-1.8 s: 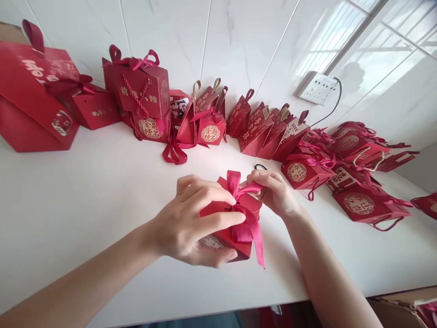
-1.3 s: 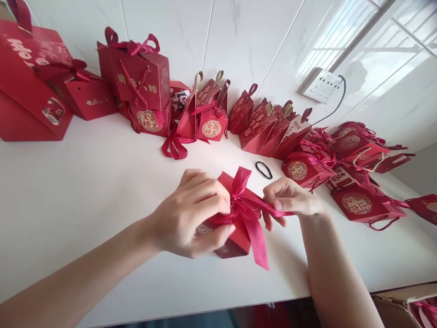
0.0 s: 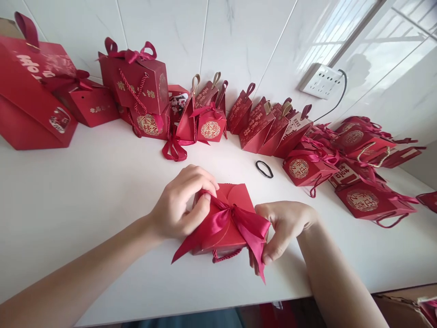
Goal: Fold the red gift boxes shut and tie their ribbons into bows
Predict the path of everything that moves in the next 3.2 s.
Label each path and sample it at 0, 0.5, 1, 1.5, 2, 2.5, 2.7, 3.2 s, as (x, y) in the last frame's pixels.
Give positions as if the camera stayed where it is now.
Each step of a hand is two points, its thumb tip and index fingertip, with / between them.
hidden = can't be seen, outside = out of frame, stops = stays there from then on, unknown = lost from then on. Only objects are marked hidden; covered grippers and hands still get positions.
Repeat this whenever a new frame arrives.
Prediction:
red gift box with satin ribbon: (226, 221) (229, 218) (230, 220) (230, 218) (235, 227) (236, 223) (242, 211) (227, 193)
left hand: (206, 191)/(213, 202) (201, 189)/(209, 196) (222, 211)/(184, 236) (204, 264)/(191, 289) (209, 214)/(159, 262) unknown
right hand: (271, 275)/(252, 269) (286, 240)/(277, 240) (253, 194)/(258, 209) (250, 211)/(257, 219) (262, 206)/(270, 219) (271, 230)/(273, 242) (275, 222)/(271, 230) (257, 211)/(264, 225)

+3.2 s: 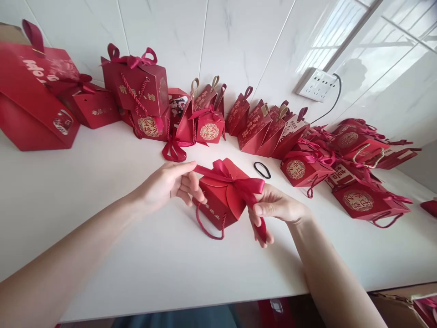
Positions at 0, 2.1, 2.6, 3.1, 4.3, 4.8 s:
red gift box with satin ribbon: (223, 193) hidden (217, 209) (222, 210) (215, 216) (213, 217)

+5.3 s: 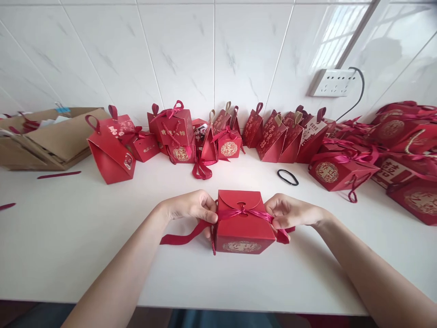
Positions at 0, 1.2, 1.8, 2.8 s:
left hand: (221, 223)/(214, 229) (220, 227)/(213, 228) (216, 222)/(200, 217) (220, 221)/(208, 224)

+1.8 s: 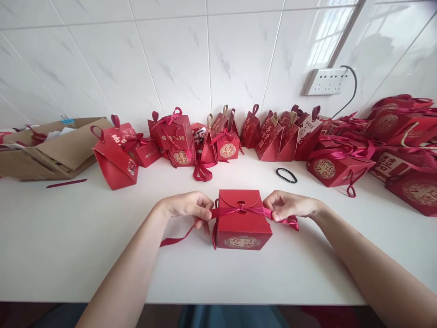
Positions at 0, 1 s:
left hand: (216, 220)/(201, 217) (221, 219)/(210, 223)
right hand: (273, 223)/(280, 217) (262, 220)/(274, 221)

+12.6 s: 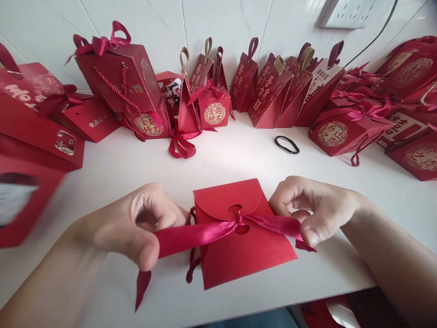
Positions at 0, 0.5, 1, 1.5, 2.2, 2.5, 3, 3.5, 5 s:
left hand: (161, 256)/(130, 247) (171, 255)/(159, 268) (203, 278)/(185, 268) (181, 251)/(157, 247) (178, 277)/(171, 239) (181, 263)/(153, 248) (196, 246)/(177, 259) (196, 253)/(194, 267) (197, 248)/(196, 261)
right hand: (307, 242)/(306, 227) (283, 224)/(305, 218) (284, 227)/(303, 219) (285, 237)/(308, 222) (285, 237)/(305, 225) (284, 237)/(304, 221) (298, 252)/(304, 223) (290, 247)/(298, 229) (280, 242)/(286, 232)

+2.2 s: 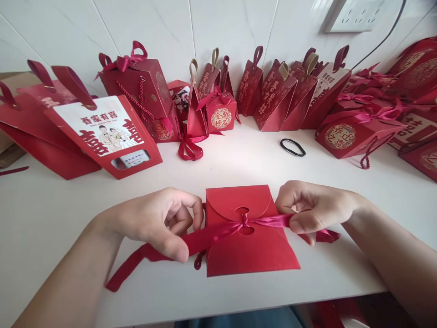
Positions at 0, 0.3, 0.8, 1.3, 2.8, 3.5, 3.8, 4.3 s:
left hand: (190, 266)/(183, 233) (194, 252)/(168, 240) (207, 238)/(189, 251) (207, 245)/(204, 258) (208, 241)/(205, 255) (206, 241)/(205, 256) stops
right hand: (290, 235)/(310, 225) (289, 235)/(309, 220) (301, 247)/(309, 223) (295, 244)/(303, 229) (285, 239)/(292, 231) stops

